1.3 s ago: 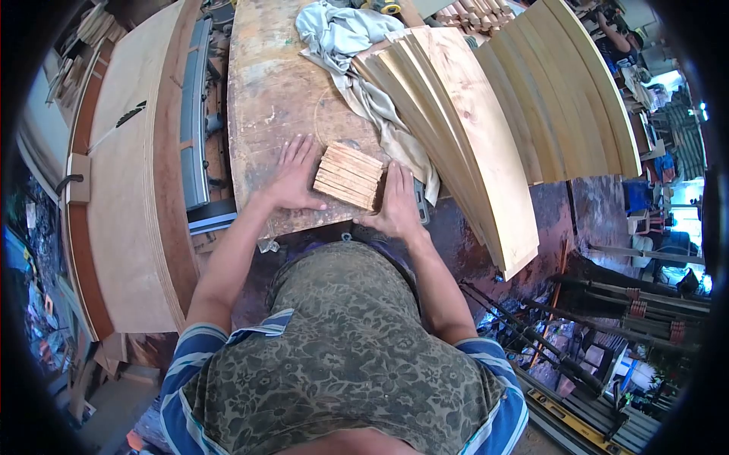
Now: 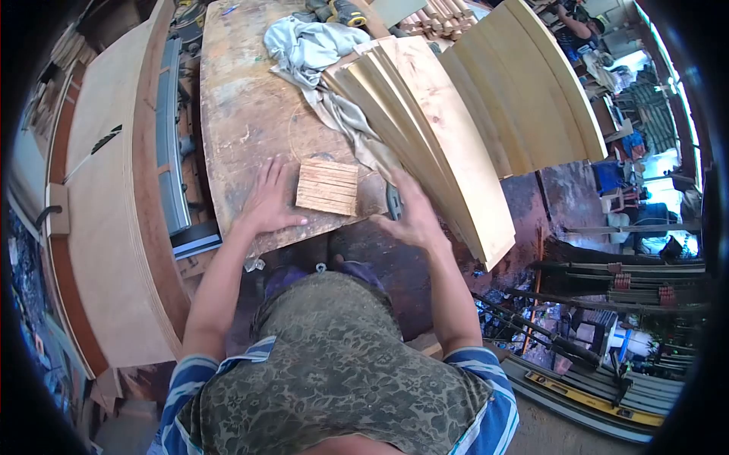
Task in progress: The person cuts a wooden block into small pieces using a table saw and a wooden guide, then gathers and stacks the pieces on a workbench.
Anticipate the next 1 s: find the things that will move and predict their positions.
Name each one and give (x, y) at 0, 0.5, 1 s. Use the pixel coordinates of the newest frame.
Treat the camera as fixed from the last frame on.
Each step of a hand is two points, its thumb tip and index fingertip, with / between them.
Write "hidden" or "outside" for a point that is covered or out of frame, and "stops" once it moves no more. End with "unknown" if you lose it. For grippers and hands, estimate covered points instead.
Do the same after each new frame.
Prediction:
long pale wooden plank: (453, 136) (451, 127) (479, 135)
left hand: (305, 220)/(286, 163) (281, 253)/(239, 222) (291, 348)/(268, 329)
right hand: (378, 218)/(400, 168) (453, 186)/(490, 151) (505, 203)/(466, 172)

